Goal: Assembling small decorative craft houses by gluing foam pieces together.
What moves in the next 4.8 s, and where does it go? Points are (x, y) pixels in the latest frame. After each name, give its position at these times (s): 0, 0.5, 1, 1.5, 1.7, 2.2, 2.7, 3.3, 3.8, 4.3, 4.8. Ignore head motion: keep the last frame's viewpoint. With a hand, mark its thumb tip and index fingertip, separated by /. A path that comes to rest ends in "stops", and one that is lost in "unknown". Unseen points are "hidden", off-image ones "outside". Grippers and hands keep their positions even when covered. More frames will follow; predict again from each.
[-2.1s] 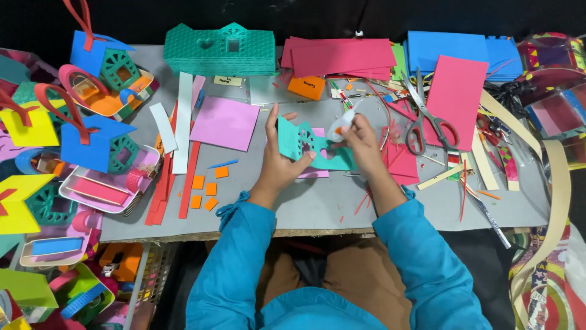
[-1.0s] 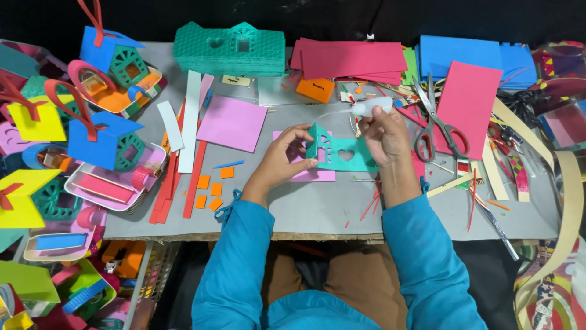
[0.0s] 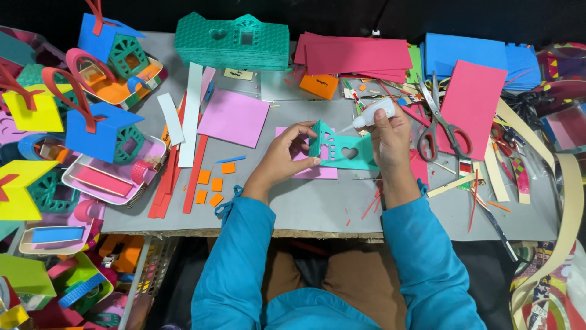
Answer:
small white glue bottle: (375, 113) (376, 114) (375, 114) (375, 114) (375, 115) (379, 111) (381, 109) (385, 107) (385, 104) (381, 100) (350, 103)
right hand: (380, 107)/(372, 108) (380, 109)/(373, 108) (379, 110)/(374, 107) (379, 110)/(374, 108) (378, 110)/(374, 108) (382, 106)/(376, 104) (384, 103)/(380, 102) (389, 101)/(386, 101) (389, 99)/(386, 99) (377, 100)/(386, 96) (342, 117)/(361, 87)

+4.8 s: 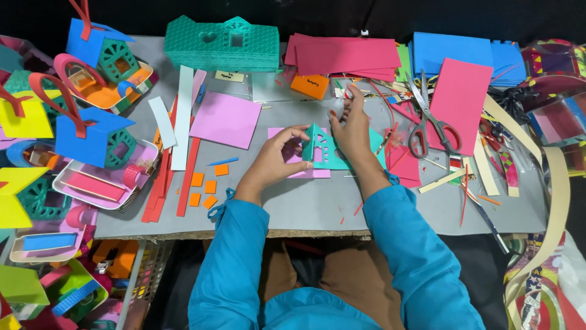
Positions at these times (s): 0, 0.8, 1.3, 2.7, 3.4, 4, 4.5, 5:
right hand: (334, 117)/(351, 87) (380, 153)/(380, 141) (376, 145)/(384, 147) (324, 143)/(340, 131) stops

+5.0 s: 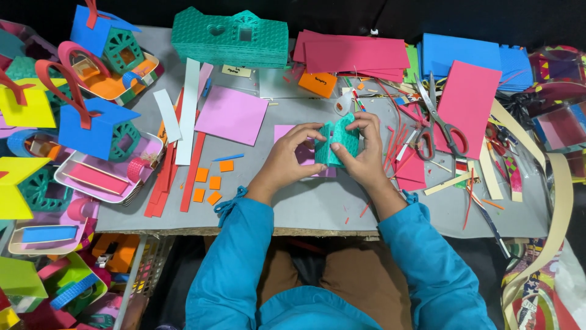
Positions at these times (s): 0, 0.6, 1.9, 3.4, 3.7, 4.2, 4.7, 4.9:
teal foam house wall piece: (338, 140) (337, 140) (337, 141) (337, 142) (336, 142) (335, 141) (334, 130) (336, 128)
left hand: (322, 166)/(325, 138) (323, 168)/(326, 139) (325, 167)/(327, 137) (325, 167)/(328, 136) (325, 167)/(326, 139) (325, 166)/(325, 138) (327, 158)/(315, 122) (327, 161)/(316, 120)
right hand: (332, 141)/(349, 128) (330, 144)/(348, 129) (332, 141)/(343, 129) (331, 142)/(330, 125) (331, 142)/(330, 127) (331, 143)/(329, 135) (357, 132)/(358, 105) (345, 141)/(353, 104)

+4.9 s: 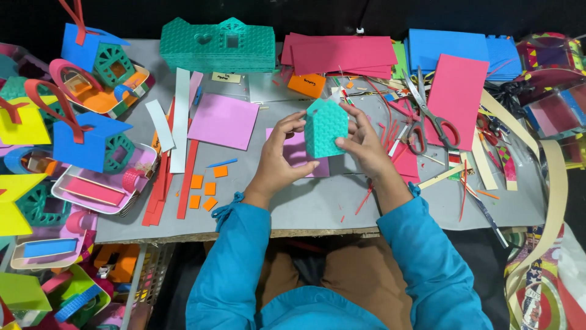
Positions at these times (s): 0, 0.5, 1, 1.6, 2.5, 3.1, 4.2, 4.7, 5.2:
teal foam house wall piece: (326, 128) (316, 131) (305, 127) (305, 123) (321, 133) (317, 130) (262, 115) (318, 140) (323, 145)
small white glue bottle: (336, 97) (336, 97) (336, 97) (336, 97) (336, 97) (336, 97) (336, 97) (357, 97) (384, 100)
left hand: (318, 161)/(304, 122) (314, 156)/(295, 112) (314, 147)/(285, 108) (311, 146)/(283, 106) (318, 160)/(303, 115) (321, 156)/(299, 124) (281, 129)/(245, 106) (324, 167)/(301, 123) (328, 172)/(301, 139)
right hand: (336, 141)/(342, 104) (318, 153)/(335, 111) (322, 141)/(325, 133) (322, 140)/(326, 119) (327, 154)/(334, 108) (324, 148)/(331, 114) (341, 113)/(360, 89) (355, 103)/(356, 95) (383, 102)/(387, 91)

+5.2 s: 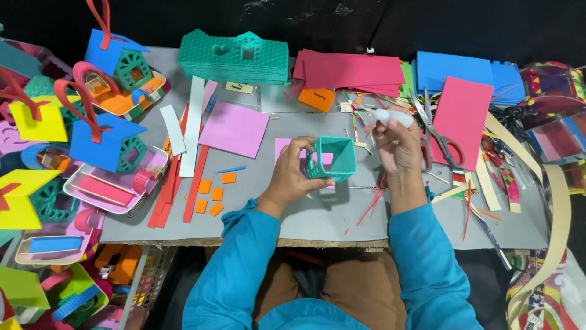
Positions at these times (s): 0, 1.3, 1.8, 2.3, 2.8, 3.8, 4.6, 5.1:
teal foam house wall piece: (331, 159) (344, 157) stops
small white glue bottle: (393, 117) (386, 117) (401, 117) (398, 128) (397, 129) (396, 130) (396, 126) (399, 122)
left hand: (335, 184)/(310, 151) (330, 165)/(327, 163) (346, 186)/(323, 166) (345, 184)/(324, 165) (345, 184)/(325, 164) (344, 183)/(325, 156) stops
right hand: (390, 119)/(395, 108) (397, 116)/(381, 109) (413, 117)/(399, 107) (405, 128)/(388, 121) (406, 129)/(388, 123) (401, 131)/(387, 126) (402, 128)/(389, 122) (402, 122)/(395, 117)

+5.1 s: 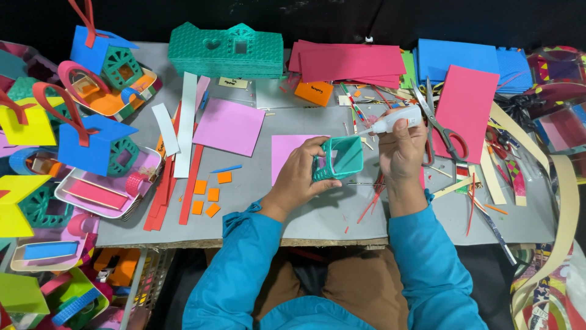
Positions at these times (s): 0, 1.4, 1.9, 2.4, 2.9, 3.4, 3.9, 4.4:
small white glue bottle: (398, 119) (414, 115) (423, 114) (429, 113) (433, 115) (434, 114) (432, 117) (429, 120)
right hand: (402, 118)/(395, 113) (420, 112)/(416, 108) (430, 111)/(426, 106) (436, 110)/(433, 107) (442, 111)/(437, 107) (442, 110)/(437, 106) (441, 113)/(435, 109) (435, 117)/(429, 114)

